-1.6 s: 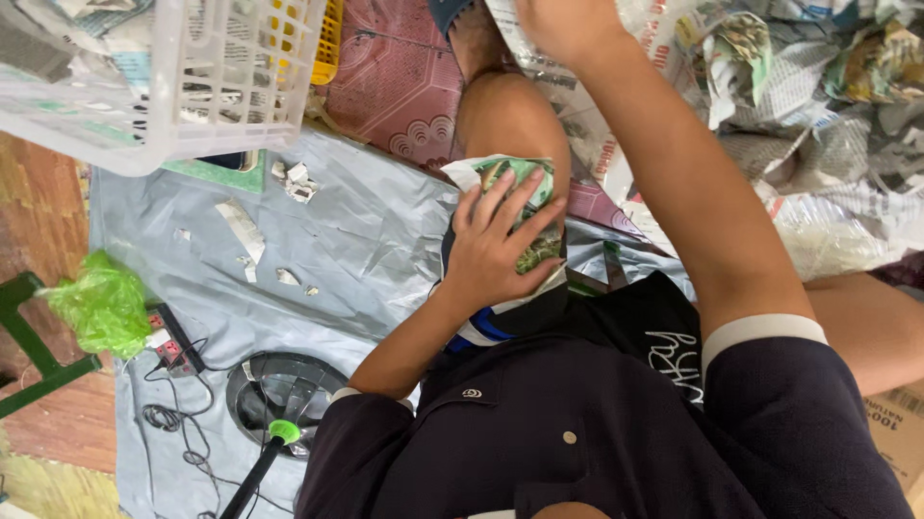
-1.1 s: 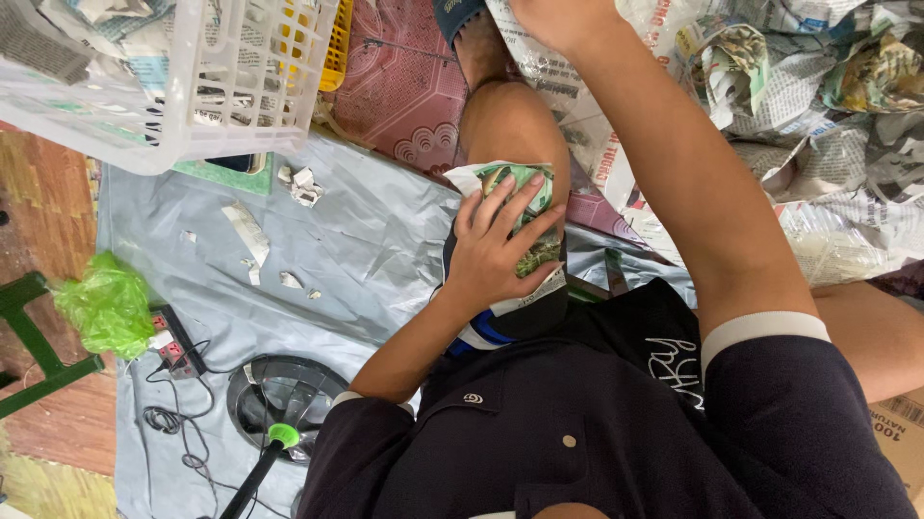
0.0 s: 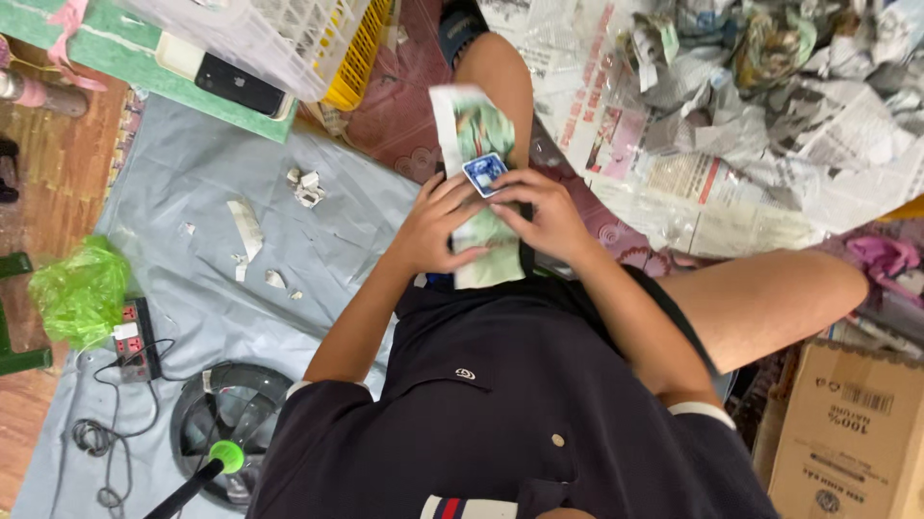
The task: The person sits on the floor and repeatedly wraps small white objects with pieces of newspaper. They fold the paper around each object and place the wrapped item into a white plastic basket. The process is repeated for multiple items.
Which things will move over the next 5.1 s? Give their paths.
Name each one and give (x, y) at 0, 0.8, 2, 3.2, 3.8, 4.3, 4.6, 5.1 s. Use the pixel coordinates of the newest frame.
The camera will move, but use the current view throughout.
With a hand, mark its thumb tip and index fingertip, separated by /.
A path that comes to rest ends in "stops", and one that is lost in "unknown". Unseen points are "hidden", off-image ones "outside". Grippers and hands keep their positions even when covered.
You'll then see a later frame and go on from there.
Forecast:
green-printed newspaper piece: (476, 180) (473, 192) (470, 219) (479, 207) (471, 207) (473, 202) (472, 203) (489, 202)
small blue-and-white square dish: (487, 174) (482, 200) hidden hidden hidden hidden hidden hidden
left hand: (478, 250)/(478, 206) (466, 194)/(469, 173) (486, 211)/(482, 191) (493, 228)/(490, 207) (479, 230)/(483, 208) (484, 228)/(480, 205) (485, 220)/(476, 177) (497, 216)/(495, 178)
right hand: (497, 212)/(491, 200) (488, 239)/(492, 229) (501, 217)/(513, 210) (497, 208)/(510, 182) (491, 207)/(493, 192) (504, 220)/(494, 203) (505, 223)/(496, 211) (528, 225)/(522, 211)

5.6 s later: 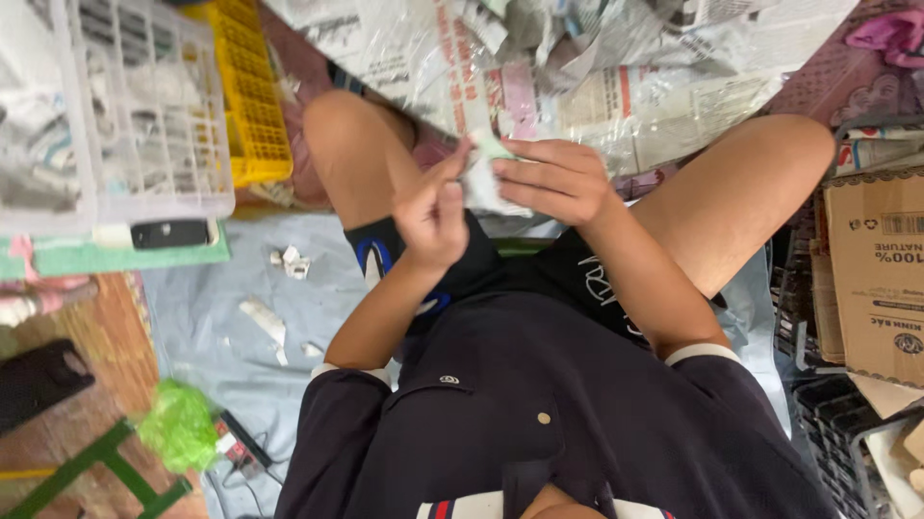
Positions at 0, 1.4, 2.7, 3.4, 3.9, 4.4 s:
green-printed newspaper piece: (488, 176) hidden outside stops
left hand: (461, 174)/(463, 146) outside (239, 144)/(228, 129) (176, 104)/(170, 112) (177, 120)/(184, 120) outside
right hand: (510, 187)/(503, 180) outside (329, 188)/(310, 109) (282, 244)/(240, 198) (292, 229)/(267, 215) (370, 193)/(348, 171)

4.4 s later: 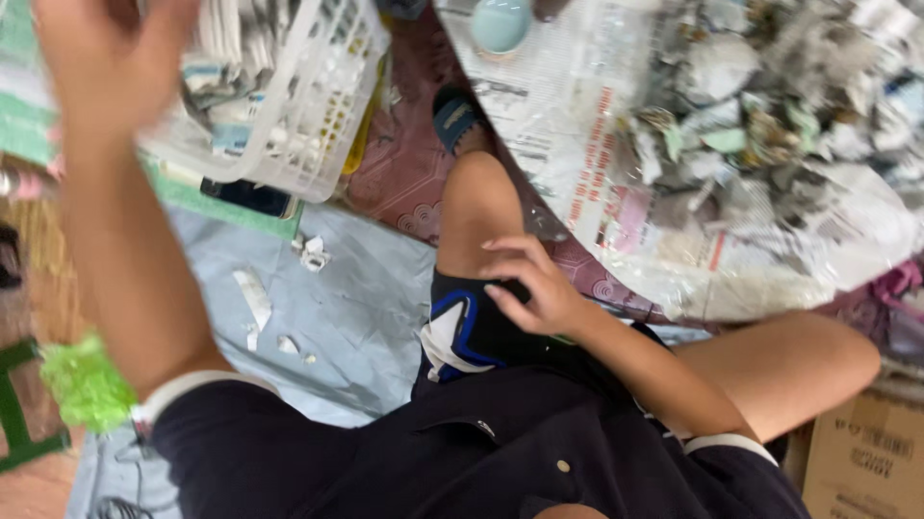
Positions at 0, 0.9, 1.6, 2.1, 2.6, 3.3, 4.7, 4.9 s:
newspaper piece with light blue stripe: hidden (685, 296) (679, 256) (698, 283) (670, 287) (674, 277) (538, 288) (523, 296)
left hand: (231, 20)/(231, 14) (674, 326)/(681, 297) (637, 238)/(628, 203) (659, 313)/(679, 289) (663, 261)/(647, 224) (659, 274)/(642, 230) (524, 312)/(527, 296) (554, 313)/(545, 266)
right hand: (492, 290)/(489, 270) (682, 313)/(693, 315) (704, 301)/(720, 279) (690, 304)/(726, 296) (716, 291)/(712, 291) (708, 296)/(706, 299) (616, 284)/(609, 273) (592, 281)/(593, 264)

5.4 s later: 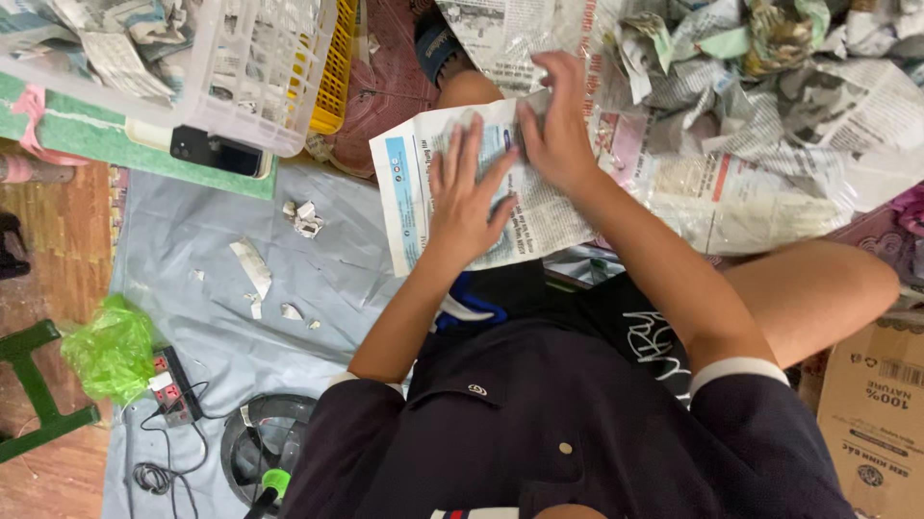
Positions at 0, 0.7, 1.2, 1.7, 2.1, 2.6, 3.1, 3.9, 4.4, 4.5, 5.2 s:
newspaper piece with light blue stripe: (484, 187) (471, 170) (478, 174) (480, 153) (451, 171) (463, 181) (481, 167) (472, 199) (464, 230) (464, 227) (488, 222)
round pale blue-green ceramic dish: hidden outside outside (502, 169) (485, 189) (477, 199) hidden hidden hidden hidden hidden
left hand: (516, 199)/(512, 147) (511, 183)/(513, 138) (515, 194)/(511, 162) (510, 250)/(512, 233) (387, 180)/(377, 165) (391, 202)/(391, 192) (476, 235)/(477, 203) (483, 248)/(475, 215) (457, 211)/(436, 160) (462, 203)/(457, 164) (476, 219)/(476, 184)
right hand: (523, 107)/(539, 58) outside (462, 41)/(467, 40) (521, 188)/(525, 183) (496, 201)/(504, 196) (496, 206)/(492, 195) (496, 207)/(502, 166) (503, 232)/(485, 212) (478, 279)/(468, 234) (481, 280)/(468, 233) (550, 222)/(517, 181)

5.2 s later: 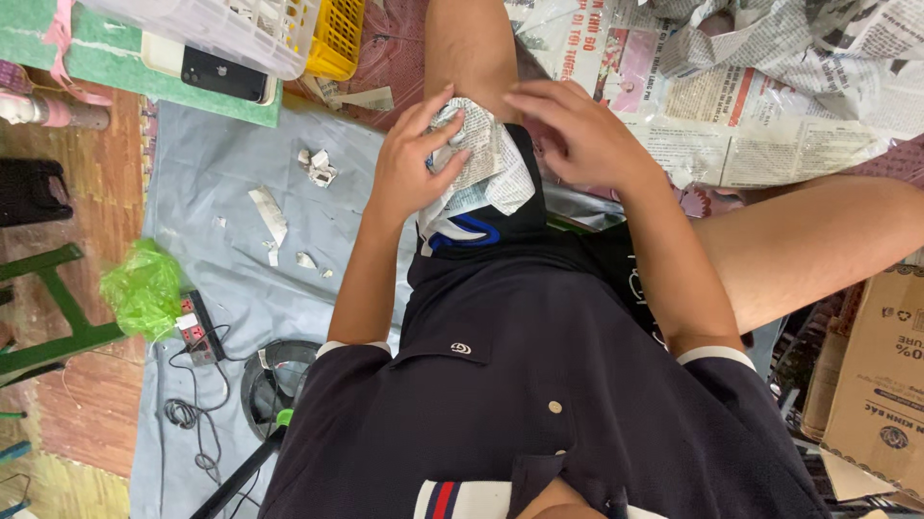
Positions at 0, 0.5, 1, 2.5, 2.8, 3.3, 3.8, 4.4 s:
newspaper piece with light blue stripe: (476, 156) (465, 149) (455, 149) (448, 122) (456, 121) (494, 116) outside hidden
left hand: (465, 153)/(463, 114) (468, 156)/(469, 116) (443, 154)/(452, 113) (437, 165)/(442, 129) (441, 153)/(450, 131) (486, 130)/(483, 108) (619, 38)/outside (594, 47)/outside
right hand: (541, 155)/(504, 107) (500, 152)/(497, 142) (463, 142)/(452, 103) (460, 171)/(443, 119) (474, 153)/(459, 126) (516, 133)/(521, 113) outside outside

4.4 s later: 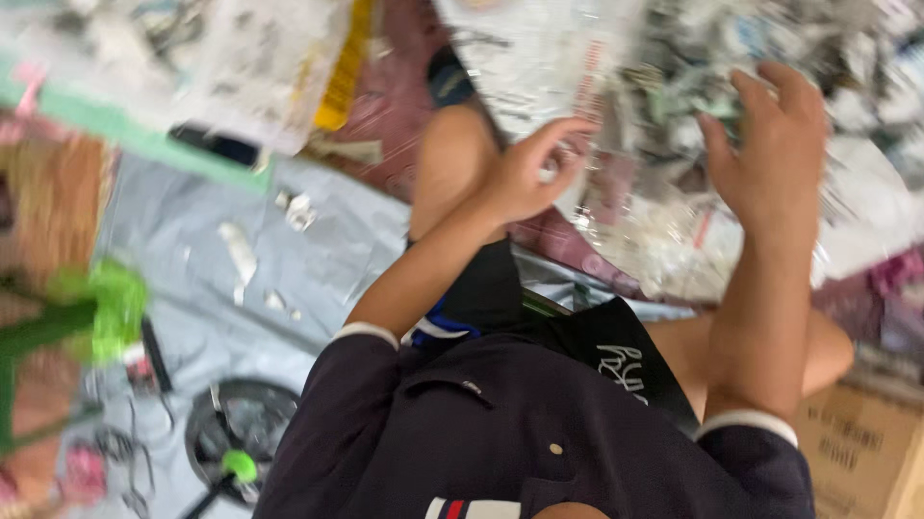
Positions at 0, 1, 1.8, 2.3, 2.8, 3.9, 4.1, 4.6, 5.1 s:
newspaper piece with blue headline and photo: hidden hidden hidden hidden hidden (593, 210) (591, 217) (599, 231) (605, 201)
left hand: (579, 165)/(593, 128) (246, 73)/(239, 77) (223, 73)/(217, 57) unknown
right hand: (703, 123)/(726, 84) (347, 230)/(335, 214) (341, 222)/(333, 203) (346, 216)/(343, 194) (368, 196)/(375, 155) (589, 233)/(593, 227) (589, 234)/(592, 229) (612, 226)/(600, 249) (682, 229)/(663, 214)

